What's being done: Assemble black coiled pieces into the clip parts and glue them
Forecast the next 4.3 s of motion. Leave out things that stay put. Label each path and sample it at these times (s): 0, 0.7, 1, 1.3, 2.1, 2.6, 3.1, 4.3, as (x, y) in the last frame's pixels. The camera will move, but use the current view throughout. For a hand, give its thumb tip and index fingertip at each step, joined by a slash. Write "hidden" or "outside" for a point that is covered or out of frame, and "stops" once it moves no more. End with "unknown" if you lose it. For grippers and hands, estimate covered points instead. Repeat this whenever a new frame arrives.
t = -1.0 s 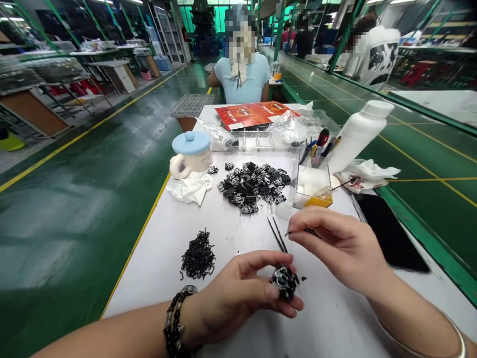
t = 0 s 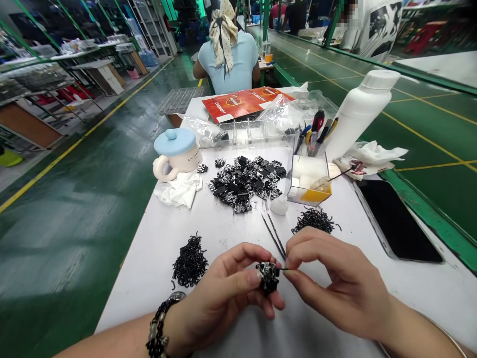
black and silver clip part: (268, 276) (270, 285) (271, 286) (271, 287) (272, 293) (271, 294) (272, 297) (280, 304)
small black coiled piece: (283, 268) (283, 273) (280, 282) (278, 282) hidden hidden hidden hidden
left hand: (263, 275)/(271, 258) (269, 304)/(271, 270) (268, 305)/(274, 275) (270, 306)/(272, 275) (267, 312)/(275, 286) (267, 310)/(273, 281) (265, 313)/(277, 289) (269, 330)/(273, 305)
right hand: (291, 269)/(291, 274) (290, 273)/(293, 280) (292, 278)/(288, 286) (293, 287)/(284, 288) (290, 288)/(288, 292) (289, 287)/(290, 292) (287, 287)/(292, 292) (292, 311)/(276, 294)

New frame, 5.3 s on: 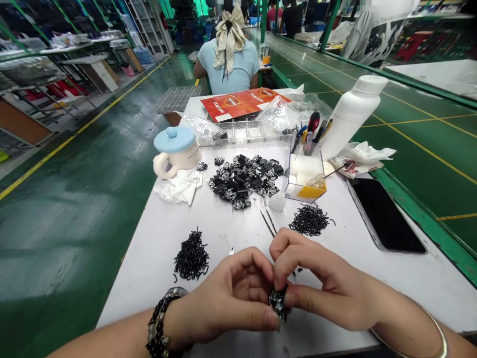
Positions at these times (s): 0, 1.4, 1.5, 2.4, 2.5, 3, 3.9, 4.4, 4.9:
black and silver clip part: (279, 303) (279, 309) (283, 312) (275, 287) (273, 287) (267, 285) (273, 292) (272, 269) (271, 267)
small black coiled piece: hidden hidden hidden (336, 223) (321, 248) hidden hidden hidden hidden
left hand: (277, 331)/(270, 285) (278, 325)/(271, 293) (279, 326)/(281, 290) (272, 290)/(273, 273) (269, 288)/(272, 271) (258, 287)/(269, 271) (265, 299)/(269, 272) (273, 272)/(271, 253) (274, 271)/(271, 257)
right hand: (283, 300)/(282, 294) (283, 315)/(267, 296) (292, 329)/(268, 285) (339, 226)/(344, 230) (330, 251)/(333, 252) (289, 288)/(294, 292) (286, 270)/(288, 275) (296, 275)/(287, 277) (293, 276)/(284, 276)

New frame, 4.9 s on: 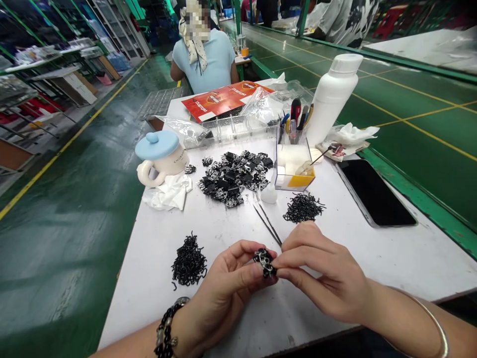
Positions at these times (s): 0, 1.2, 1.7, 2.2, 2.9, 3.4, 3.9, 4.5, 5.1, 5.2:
black and silver clip part: (264, 263) (251, 246) (262, 256) (276, 269) (274, 285) (271, 284) (269, 271) (269, 263) (267, 269) (268, 272)
right hand: (286, 269)/(277, 269) (274, 279)/(262, 255) unknown

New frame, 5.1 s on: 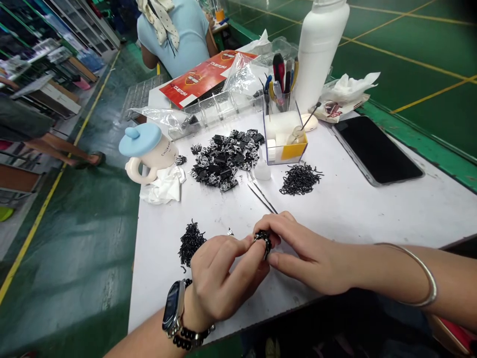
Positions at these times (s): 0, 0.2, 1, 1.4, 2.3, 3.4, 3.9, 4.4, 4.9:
black and silver clip part: (262, 243) (263, 245) (265, 252) (262, 248) (262, 242) (250, 231) (257, 237) (261, 239) (261, 240)
small white glue bottle: (262, 170) (262, 170) (262, 170) (262, 170) (262, 170) (262, 170) (262, 170) (268, 180) (290, 193)
left hand: (257, 252)/(263, 243) (256, 251)/(264, 244) (267, 257)/(260, 245) (264, 250)/(257, 242) (264, 243)/(251, 235) (251, 231)/(241, 228) (258, 238)/(248, 231) (261, 241)/(250, 235) (263, 239)/(252, 238)
right hand: (270, 254)/(258, 246) (269, 256)/(255, 245) (265, 247)/(280, 251) (262, 242)/(275, 246) (268, 192)/(272, 169) (254, 247)/(242, 227) (261, 186)/(270, 162) (260, 174)/(276, 174) (278, 192)/(297, 198)

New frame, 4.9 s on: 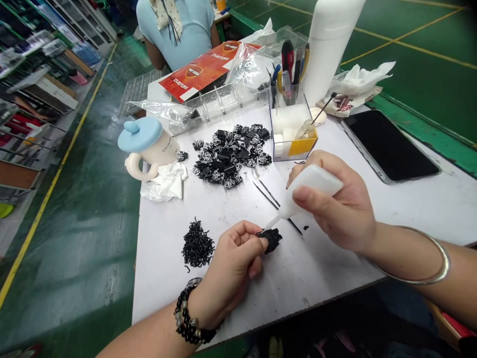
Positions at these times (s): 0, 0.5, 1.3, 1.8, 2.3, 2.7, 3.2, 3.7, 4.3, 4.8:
small white glue bottle: (307, 191) (307, 196) (313, 194) (309, 196) (314, 201) (311, 203) (340, 166) (265, 163) stops
thin black applicator stick: (321, 111) (321, 111) (321, 111) (321, 111) (321, 111) (321, 111) (321, 111) (321, 111) (316, 112) (327, 137)
right hand: (295, 190)/(313, 196) (290, 199)/(313, 203) (297, 193)/(315, 199) (293, 197)/(313, 202) (299, 203)/(313, 205) (294, 205)/(311, 208) (338, 154)/(336, 165) (271, 175)/(268, 160) (327, 105)/(326, 96) (374, 92)/(423, 59)

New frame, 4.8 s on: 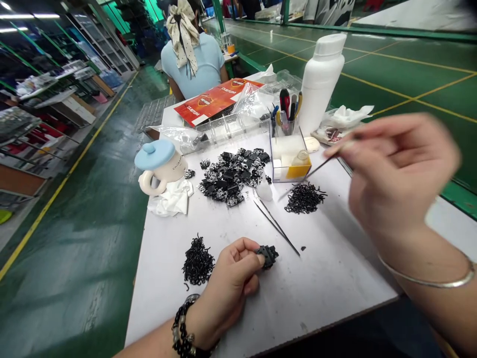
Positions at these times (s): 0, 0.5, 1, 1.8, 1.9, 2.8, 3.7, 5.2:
thin black applicator stick: (315, 171) (276, 218) (282, 223) (343, 127) (316, 142) (275, 223) (281, 227) hidden
right hand: (345, 144)/(372, 129) (289, 197)/(295, 187) (287, 209)/(292, 200) (363, 116)/(381, 100) (327, 136)/(329, 125) (283, 211)/(292, 194) (284, 220)/(290, 203) unknown

